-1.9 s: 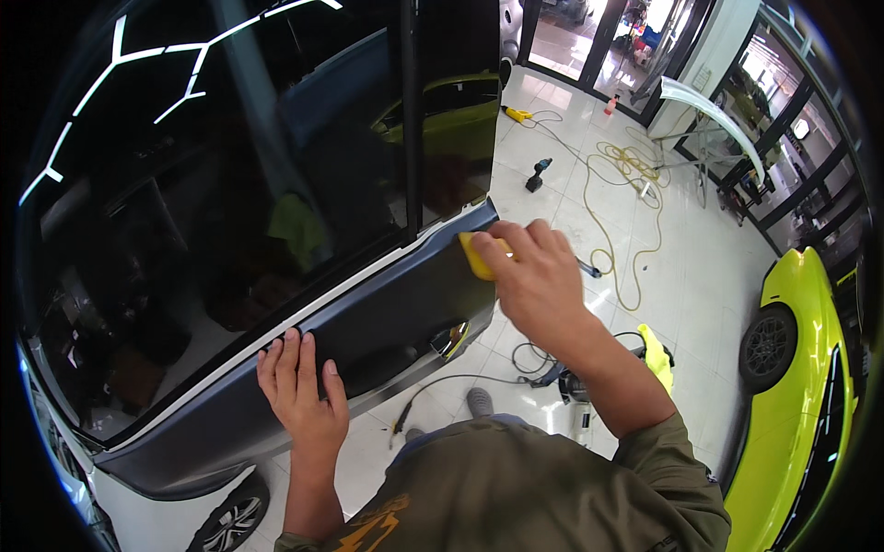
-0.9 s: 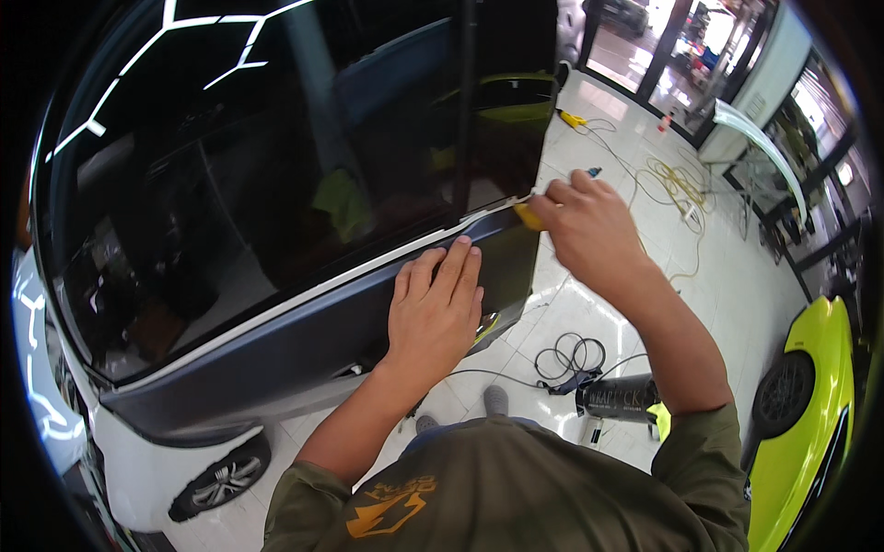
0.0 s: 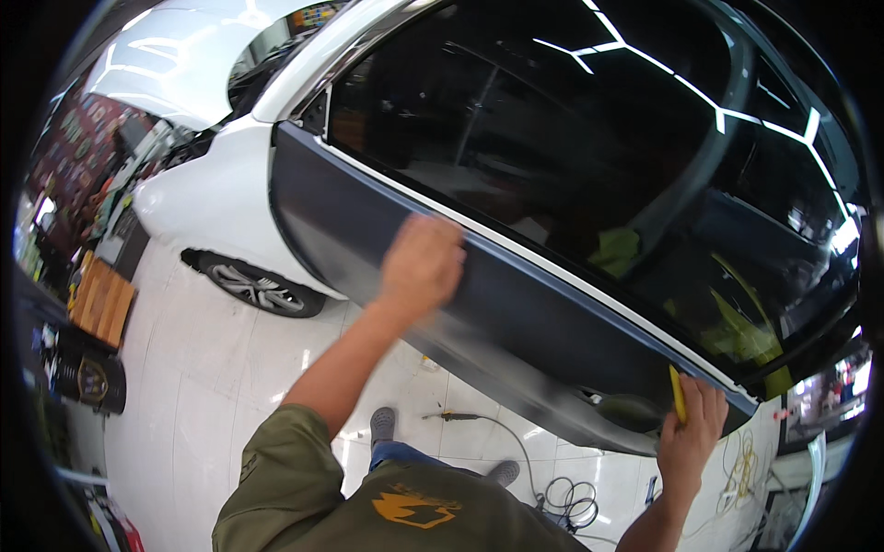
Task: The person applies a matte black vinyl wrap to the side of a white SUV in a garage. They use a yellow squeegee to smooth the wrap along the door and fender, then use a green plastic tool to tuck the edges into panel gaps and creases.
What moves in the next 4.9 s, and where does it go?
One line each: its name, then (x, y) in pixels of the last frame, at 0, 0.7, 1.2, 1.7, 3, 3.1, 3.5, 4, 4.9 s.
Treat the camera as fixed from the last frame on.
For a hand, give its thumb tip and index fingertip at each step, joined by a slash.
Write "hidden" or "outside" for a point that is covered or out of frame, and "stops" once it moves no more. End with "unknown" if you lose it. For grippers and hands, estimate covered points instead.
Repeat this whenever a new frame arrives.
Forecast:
yellow squeegee: (678, 395) (444, 245) (403, 223) (439, 247) (558, 322) (502, 286) (502, 290) (349, 191) (313, 158)
left hand: (443, 251)/(457, 229) (308, 266)/(312, 244) (349, 224)/(362, 204) (357, 223)/(370, 200) (387, 242)/(406, 214) (382, 240)/(402, 209) (333, 195)/(347, 176) (289, 143)/(294, 126) (289, 145)/(300, 134)
right hand: (680, 414)/(685, 379) (456, 265)/(455, 229) (404, 241)/(418, 213) (440, 267)/(454, 240) (567, 336)/(575, 302) (499, 301)/(506, 265) (508, 317)/(514, 265) (352, 204)/(359, 175) (310, 169)/(319, 148)

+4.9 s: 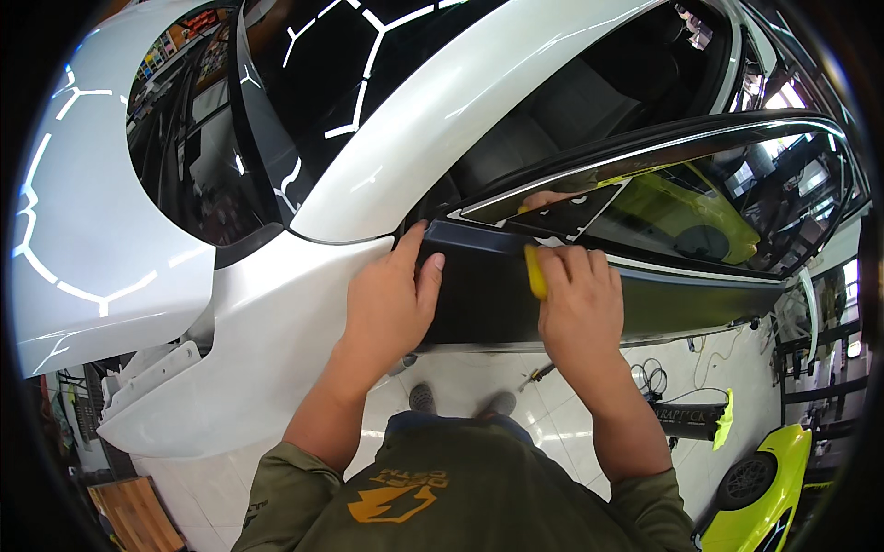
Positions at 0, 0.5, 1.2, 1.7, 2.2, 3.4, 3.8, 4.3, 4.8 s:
yellow squeegee: (536, 270) (461, 261) (465, 264) (457, 267) (456, 270) (440, 250) (440, 244) (556, 388) (567, 442)
left hand: (434, 258)/(419, 225) (435, 246)/(439, 242) (429, 231)/(428, 225) (424, 215)/(415, 214) (416, 227)/(431, 178) (385, 254)/(388, 216) (414, 282)/(412, 240) (443, 325)/(436, 282) (435, 272)/(419, 238)
right hand: (548, 290)/(543, 253) (484, 272)/(469, 241) (483, 274)/(479, 255) (478, 284)/(476, 255) (474, 287)/(473, 263) (466, 275)/(464, 242) (465, 261)/(463, 235) (555, 398)/(555, 385) (568, 447)/(567, 438)

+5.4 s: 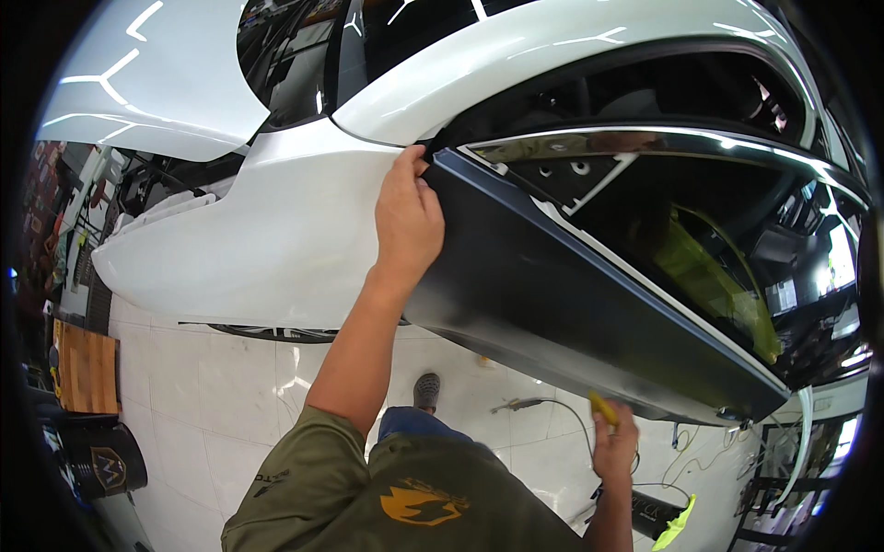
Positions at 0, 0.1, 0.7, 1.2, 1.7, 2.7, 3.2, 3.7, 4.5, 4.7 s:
yellow squeegee: (604, 407) (631, 389) (679, 316) (679, 313) (682, 318) (679, 318) (673, 319) (673, 318) (605, 347) (605, 359)
left hand: (417, 181)/(416, 151) (422, 179)/(421, 149) (433, 216)/(417, 187) (420, 233)/(406, 200) (455, 255)/(421, 227) (420, 200)/(413, 184) (424, 192)/(423, 166) (419, 247)/(397, 214) (431, 254)/(394, 228) (431, 246)/(396, 219)
right hand: (599, 417)/(601, 405) (626, 396)/(631, 385) (685, 309)/(690, 296) (688, 304)/(692, 294) (691, 307)/(697, 296) (687, 313)/(693, 297) (683, 312)/(686, 302) (682, 310)/(684, 301) (604, 353)/(603, 333) (604, 363)/(601, 344)

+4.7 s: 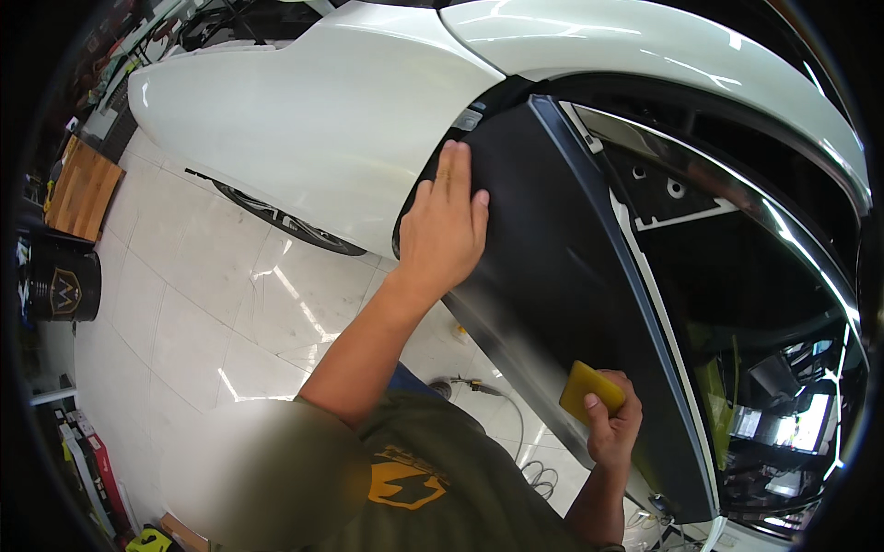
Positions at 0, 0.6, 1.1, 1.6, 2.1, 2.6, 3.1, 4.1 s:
yellow squeegee: (591, 393) (574, 427) (556, 437) (551, 428) (542, 426) (385, 397) (328, 394) (292, 148)
left hand: (476, 191)/(453, 147) (421, 218)/(405, 178) (406, 236)/(387, 204) (400, 218)/(390, 198) (425, 221)/(411, 188) (382, 347)/(389, 348) (341, 348)/(350, 347) (289, 117)/(294, 85)
right hand: (589, 397)/(595, 377) (572, 429)/(577, 413) (553, 442)/(557, 427) (549, 431)/(552, 418) (541, 430)/(543, 414) (426, 327)/(432, 295) (442, 224)/(441, 168) (416, 236)/(434, 237)

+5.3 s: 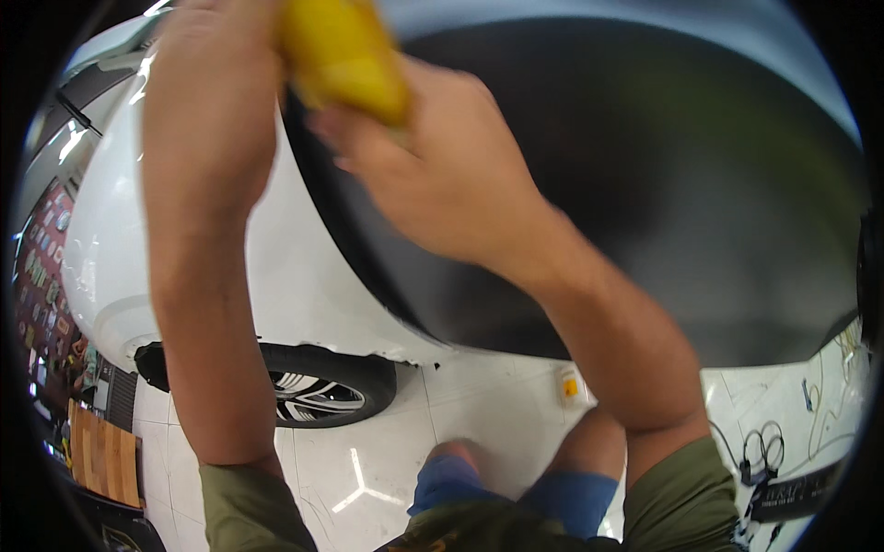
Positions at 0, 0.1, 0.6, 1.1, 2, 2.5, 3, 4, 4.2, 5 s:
yellow squeegee: (345, 58) (467, 144) (543, 356) (576, 385) (565, 418) (584, 422) (597, 426) (603, 443) (598, 448) (309, 198)
left hand: (269, 0)/outside outside (322, 3)/outside (358, 39)/(289, 20) (374, 178)/(315, 142) (394, 236)/(344, 209) (410, 265)/(357, 243) (453, 314)/(402, 308) (474, 349)/(439, 343) (460, 351)/(432, 335)
right hand: (329, 122)/(346, 115) (443, 206)/(449, 204) (536, 380)/(525, 368) (566, 403)/(552, 401) (556, 431)/(549, 427) (575, 432)/(567, 431) (589, 436)/(607, 407) (595, 453)/(591, 453) (592, 455)/(588, 458) (343, 236)/(342, 217)

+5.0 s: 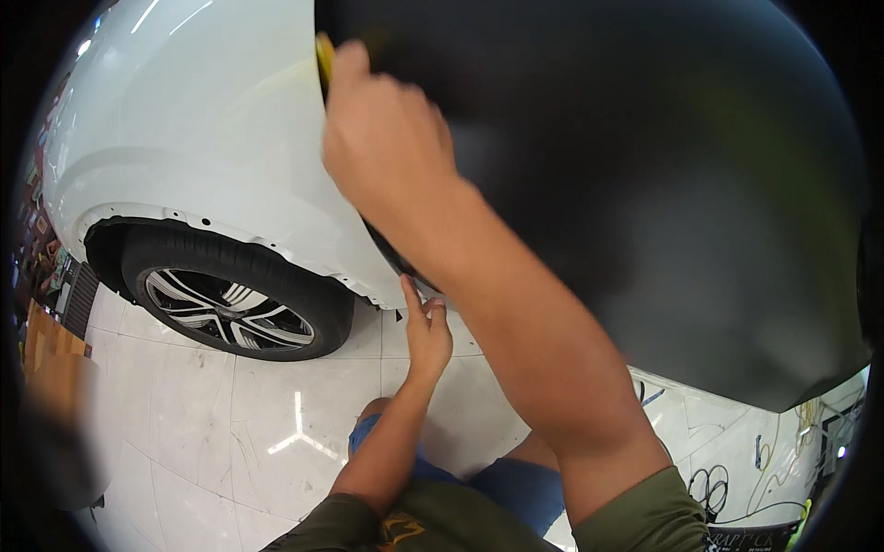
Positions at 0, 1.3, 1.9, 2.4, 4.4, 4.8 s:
yellow squeegee: (326, 58) (511, 419) (503, 419) (499, 419) (435, 292) (475, 167)
left hand: (441, 300)/(412, 276) (465, 315)/(440, 301) (439, 299)/(429, 288) (440, 291)/(428, 286) unknown
right hand: (350, 111)/(357, 91) (511, 424)/(520, 416) (502, 423)/(514, 412) (501, 425)/(510, 417) (433, 300)/(441, 302) (435, 168)/(477, 158)

